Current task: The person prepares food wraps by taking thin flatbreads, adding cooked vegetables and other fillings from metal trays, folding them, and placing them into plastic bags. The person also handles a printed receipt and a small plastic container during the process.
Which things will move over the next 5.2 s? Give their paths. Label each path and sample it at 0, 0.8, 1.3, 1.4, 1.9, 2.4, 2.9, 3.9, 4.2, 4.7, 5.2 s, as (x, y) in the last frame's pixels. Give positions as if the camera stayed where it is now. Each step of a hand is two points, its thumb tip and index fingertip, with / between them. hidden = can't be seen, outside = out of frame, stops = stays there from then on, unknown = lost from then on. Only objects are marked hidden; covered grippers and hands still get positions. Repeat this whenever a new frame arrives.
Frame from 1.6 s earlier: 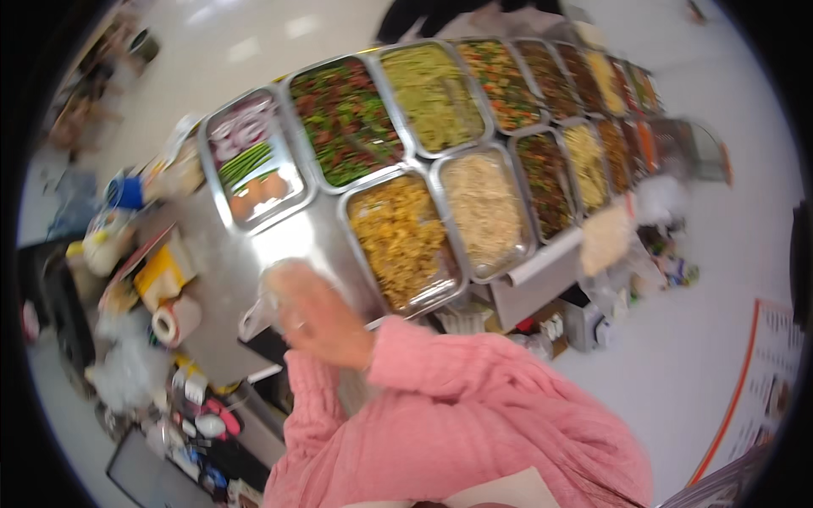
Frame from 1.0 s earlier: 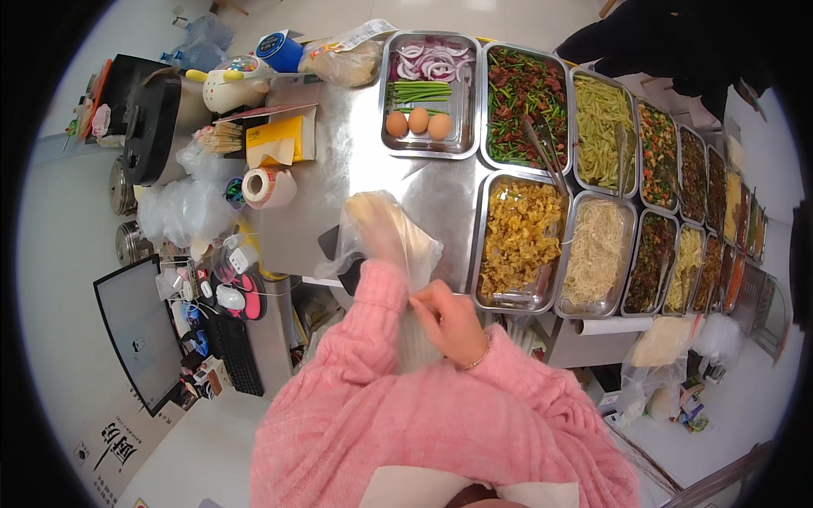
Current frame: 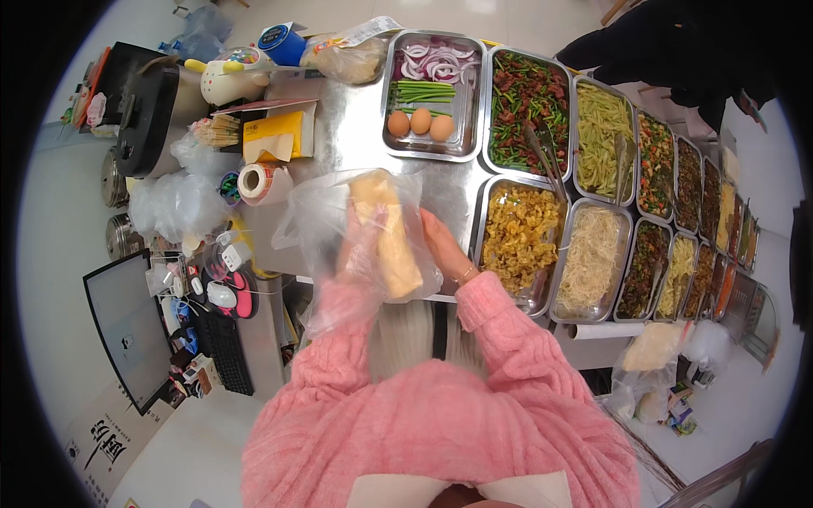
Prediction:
rolled flatbread wrap: (390, 236) (445, 266) (426, 340) (422, 316) (405, 234) (398, 207) (398, 207) (398, 207) (398, 207) (397, 205) (397, 223)
clear plastic bag: (361, 239) (411, 302) (419, 360) (434, 361) (416, 245) (398, 196) (386, 199) (394, 212) (391, 213) (386, 208) (388, 217)
left hand: (381, 209)/(375, 198) (389, 262)/(374, 249) (407, 279)/(407, 290) (428, 285)/(434, 294) (383, 214)/(405, 215) (405, 216)/(401, 213) (400, 217)/(399, 210) (417, 218)/(421, 212) (412, 211)/(416, 217) (416, 220)/(415, 216) (405, 200)/(416, 200)
right hand: (428, 213)/(411, 211) (452, 275)/(425, 246) (464, 342)/(430, 326) (455, 322)/(431, 317) (452, 275)/(465, 251) (399, 221)/(399, 221) (402, 228)/(398, 220) (435, 229)/(416, 210) (432, 229)/(422, 220) (439, 222)/(434, 218) (415, 221)/(411, 213)

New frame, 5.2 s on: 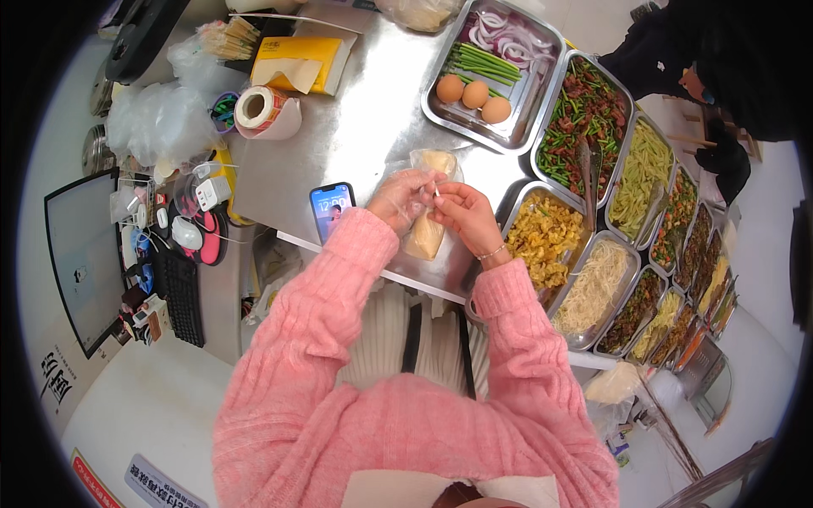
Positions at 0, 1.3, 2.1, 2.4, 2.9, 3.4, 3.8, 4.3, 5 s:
rolled flatbread wrap: (431, 207) (441, 208) (449, 210) (464, 210) (712, 87) (707, 69) hidden hidden hidden
clear plastic bag: (431, 201) (439, 206) (453, 208) (468, 212) (712, 87) (707, 69) hidden hidden hidden
left hand: (429, 175)/(439, 178) (444, 205)/(450, 197) (420, 192)/(417, 190) (423, 194)/(423, 194) (487, 108)/(475, 81) (328, 168)/(322, 149) (480, 228)/(481, 199) (621, 383)/(625, 365) (608, 398)/(591, 372)
right hand: (435, 203)/(432, 192) (455, 212)/(456, 203) (451, 225)/(452, 215) (458, 222)/(458, 214) (692, 99)/(676, 82) (709, 88)/(691, 73) (548, 279)/(554, 240) (588, 427)/(594, 422) (574, 450)/(571, 454)

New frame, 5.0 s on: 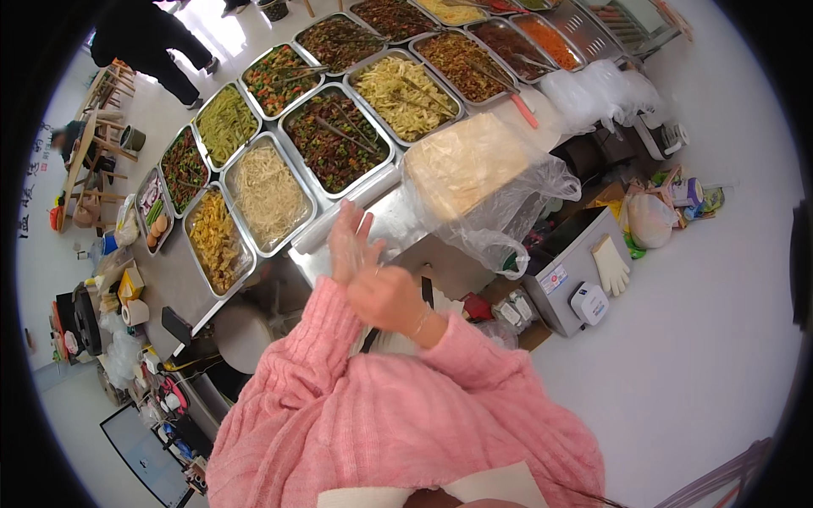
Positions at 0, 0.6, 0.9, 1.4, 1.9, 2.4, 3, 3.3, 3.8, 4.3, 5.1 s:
left hand: (350, 200)/(355, 209) (467, 228)/(472, 231) (495, 224)/(494, 233) (433, 209)/(433, 215) (432, 196)/(416, 196) (470, 237)/(468, 202) (345, 425)/(335, 423) (319, 466)/(311, 466) (289, 502)/(285, 502) outside outside
right hand: (354, 286)/(375, 294) (529, 237)/(524, 234) (472, 218)/(462, 216) (485, 245)/(489, 235) (476, 188)/(461, 185) (508, 226)/(498, 231) unknown

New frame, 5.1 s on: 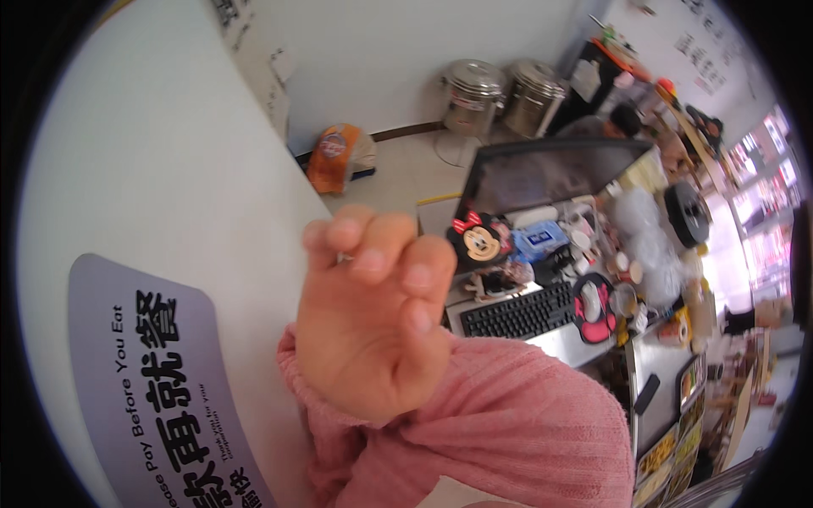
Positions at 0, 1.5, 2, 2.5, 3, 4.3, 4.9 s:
left hand: (314, 337)/(321, 332) (307, 122)/(309, 133) (450, 447)/(442, 454) (632, 351)/(639, 353) (574, 399)/(580, 398) outside outside
right hand: (435, 324)/(427, 285) (273, 35)/(256, 52) (311, 238)/(326, 248) (526, 474)/(533, 478) (447, 499)/(448, 502) outside outside

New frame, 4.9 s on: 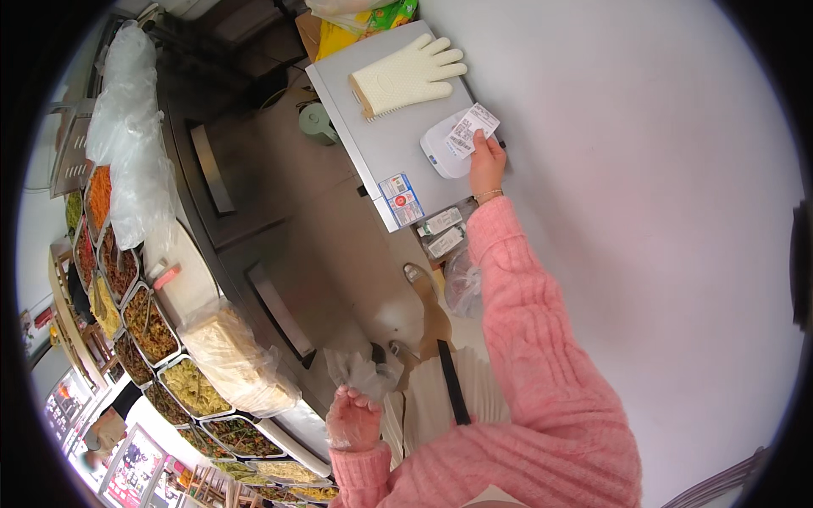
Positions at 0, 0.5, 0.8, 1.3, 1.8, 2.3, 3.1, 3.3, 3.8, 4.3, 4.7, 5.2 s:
printed paper receipt: (471, 131) (436, 158) (330, 378) outside outside outside (353, 429) (333, 444) (333, 449) stops
left hand: (342, 396)/(341, 389) (347, 390)/(350, 385) (341, 405)/(363, 373) outside outside outside (347, 432)/(355, 431) (331, 438)/(341, 436) (335, 443)/(344, 440) (328, 445)/(335, 440) (359, 467)/(359, 461) (347, 461)/(351, 458)
right hand: (475, 132)/(466, 128) (443, 149)/(439, 163) (391, 369)/(375, 362) outside outside outside (370, 418)/(370, 409) (295, 430)/(284, 432) (293, 433)/(286, 450) (295, 429)/(289, 443) (301, 434)/(296, 449) (374, 372)/(367, 363)

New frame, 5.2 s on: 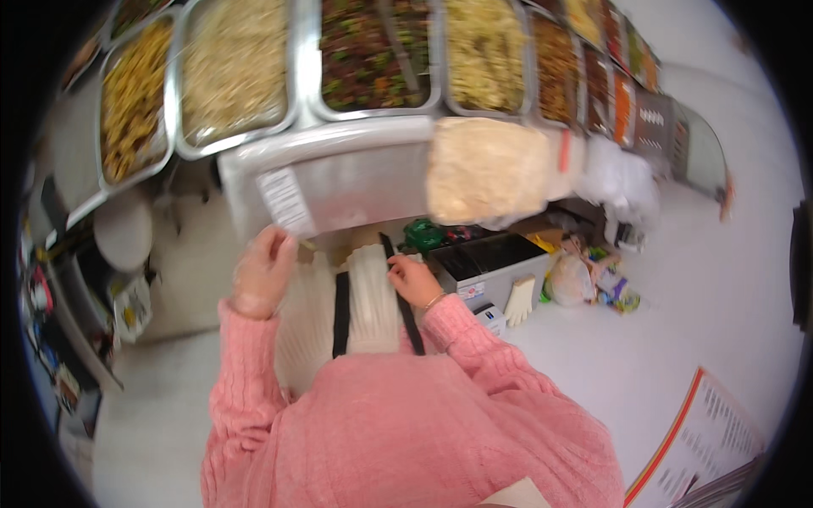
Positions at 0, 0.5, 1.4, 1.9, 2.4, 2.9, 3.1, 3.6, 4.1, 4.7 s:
clear plastic bag: hidden hidden (592, 222) (634, 214) (609, 230) (614, 234) (614, 223) (597, 206) (597, 193) (597, 189)
pink sheathed knife: (564, 151) (564, 151) (564, 151) (564, 151) (564, 151) (601, 160) (587, 50) hidden hidden hidden
left hand: (289, 241)/(287, 245) (552, 232)/(541, 224) (631, 233)/(631, 202) (635, 232)/(632, 235) (568, 170)/(553, 165) (594, 176)/(591, 190) (587, 77)/(578, 86) unknown
right hand: (390, 276)/(390, 264) (583, 228)/(576, 230) (611, 235)/(607, 225) (626, 231)/(626, 226) (627, 235)/(626, 238) (615, 246)/(609, 240) (613, 213)/(612, 210) (599, 192)/(599, 194) (590, 180)/(589, 182) (592, 177)/(590, 179)

